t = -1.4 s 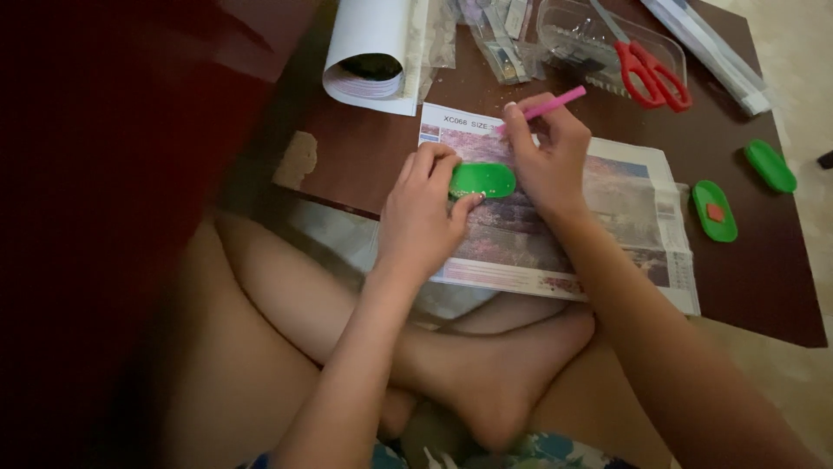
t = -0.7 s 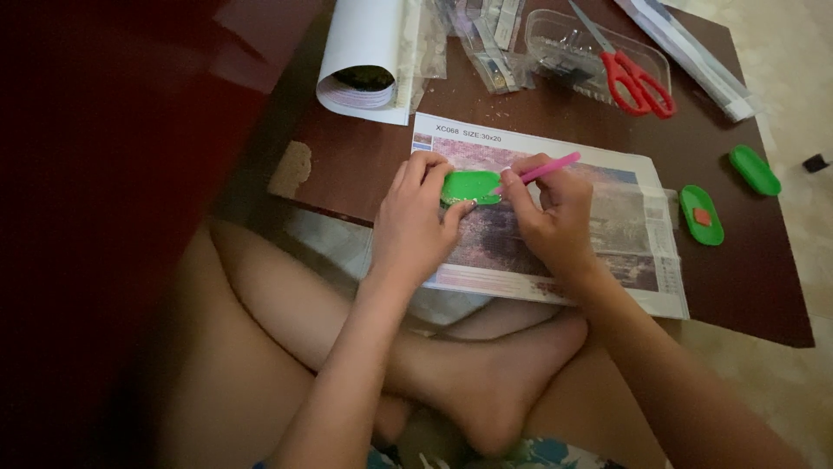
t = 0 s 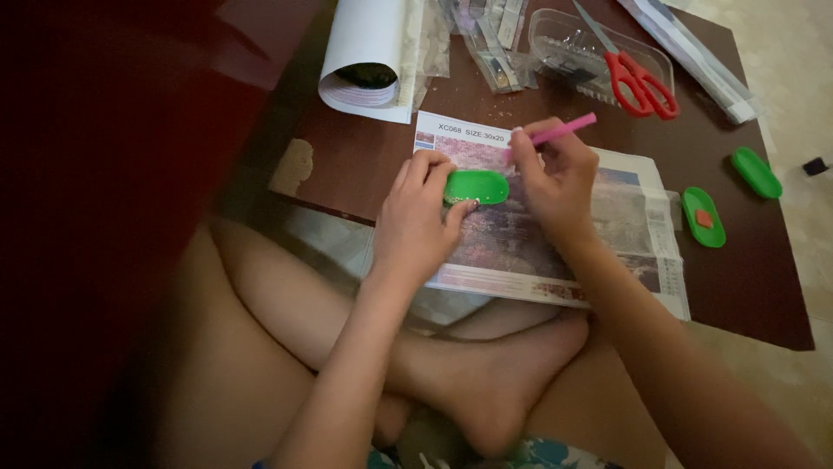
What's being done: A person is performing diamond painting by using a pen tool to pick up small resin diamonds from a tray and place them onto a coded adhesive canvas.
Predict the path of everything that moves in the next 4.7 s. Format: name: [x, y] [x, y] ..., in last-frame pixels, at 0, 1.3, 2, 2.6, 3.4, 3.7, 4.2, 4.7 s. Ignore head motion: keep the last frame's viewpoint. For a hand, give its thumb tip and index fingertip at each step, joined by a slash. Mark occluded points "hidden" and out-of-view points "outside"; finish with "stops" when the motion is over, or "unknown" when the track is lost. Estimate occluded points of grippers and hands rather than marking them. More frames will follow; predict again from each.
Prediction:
pink diamond painting pen: [549, 134] [525, 118] [523, 120] [521, 120] [516, 146] [500, 153] stops
right hand: [516, 132]/[512, 139] [498, 118]/[496, 123] [496, 119]/[495, 125] [495, 119]/[493, 126] [493, 130]/[481, 129] [485, 142]/[477, 140] stops

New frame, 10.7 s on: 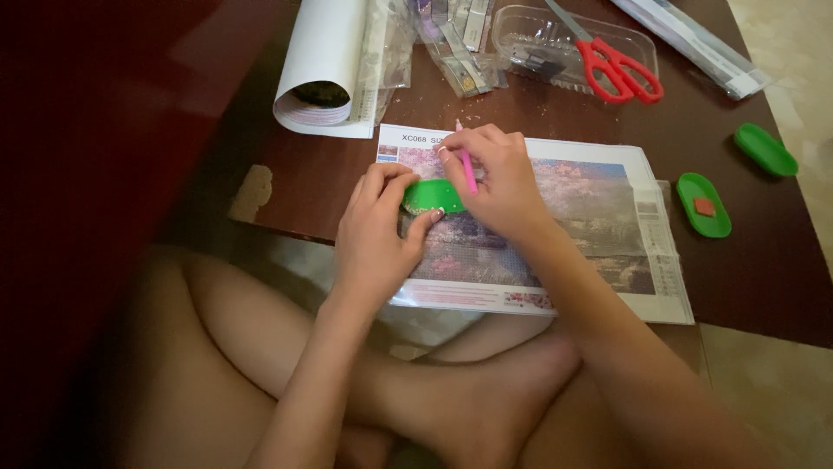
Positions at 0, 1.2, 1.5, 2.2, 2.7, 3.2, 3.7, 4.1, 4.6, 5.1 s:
pink diamond painting pen: [466, 160] [467, 159] [467, 160] [469, 160] [464, 160] [474, 152] [515, 157] [465, 166] [464, 169] [482, 146]
right hand: [443, 156]/[439, 154] [443, 155]/[439, 154] [444, 156]/[440, 154] [447, 155]/[442, 156] [442, 159]/[438, 158] [450, 152]/[443, 141] [481, 149]/[469, 161] [435, 167]/[438, 177] [434, 171]/[435, 181] [450, 145]/[452, 156]

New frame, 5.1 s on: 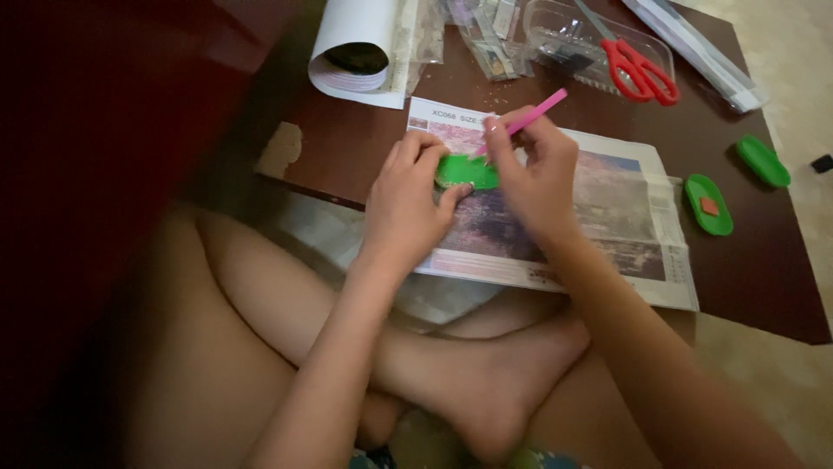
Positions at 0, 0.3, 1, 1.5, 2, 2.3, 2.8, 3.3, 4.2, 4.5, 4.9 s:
pink diamond painting pen: [521, 122] [506, 90] [480, 88] [481, 88] [478, 90] [477, 90] [485, 88] [479, 94] [505, 137] [497, 140] [496, 141]
right hand: [489, 119]/[488, 131] [480, 81]/[476, 104] [450, 83]/[451, 109] [451, 83]/[451, 108] [449, 86]/[450, 110] [449, 86]/[452, 107] [456, 84]/[456, 105] [449, 92]/[449, 104] [475, 132]/[473, 146] [466, 139]/[467, 153] [464, 142]/[464, 154]

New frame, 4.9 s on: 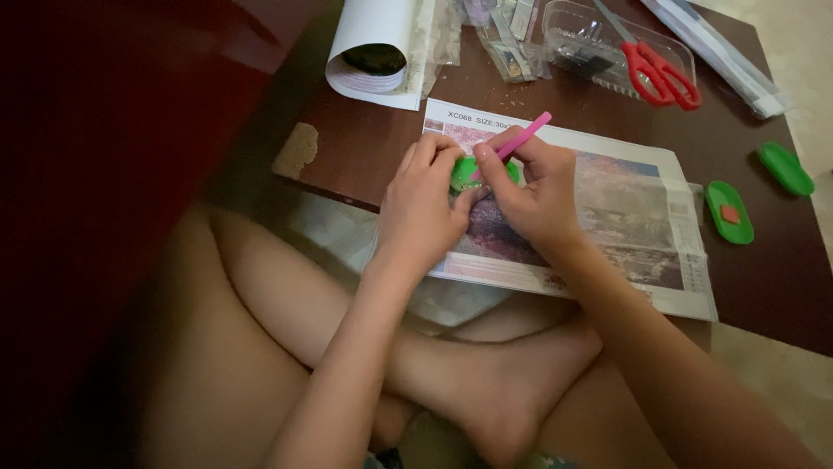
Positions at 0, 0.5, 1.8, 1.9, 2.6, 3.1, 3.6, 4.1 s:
pink diamond painting pen: [512, 145] [531, 103] [499, 93] [498, 92] [497, 94] [496, 95] [543, 114] [516, 149]
right hand: [479, 145]/[479, 158] [501, 97]/[498, 113] [469, 89]/[471, 111] [469, 87]/[469, 111] [468, 87]/[467, 109] [466, 89]/[466, 108] [510, 100]/[503, 121] [482, 143]/[483, 156]

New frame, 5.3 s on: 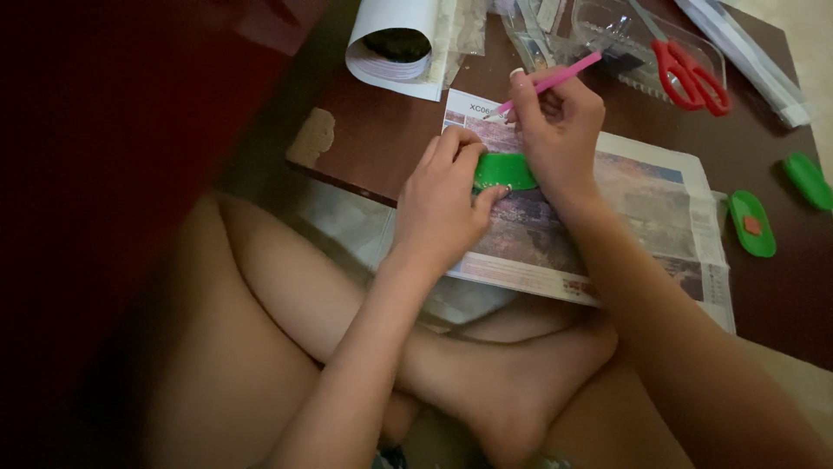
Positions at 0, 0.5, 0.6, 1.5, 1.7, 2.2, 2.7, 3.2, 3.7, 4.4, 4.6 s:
pink diamond painting pen: [545, 85] [539, 86] [540, 86] [535, 91] [533, 93] [534, 90] [529, 93] [526, 93] [542, 88] [532, 91] [528, 92]
right hand: [517, 73]/[511, 94] [511, 77]/[506, 99] [511, 77]/[507, 101] [506, 84]/[505, 98] [503, 85]/[504, 99] [505, 81]/[503, 98] [500, 84]/[498, 100] [498, 85]/[498, 101] [515, 76]/[509, 93] [502, 82]/[500, 98] [499, 86]/[499, 100]

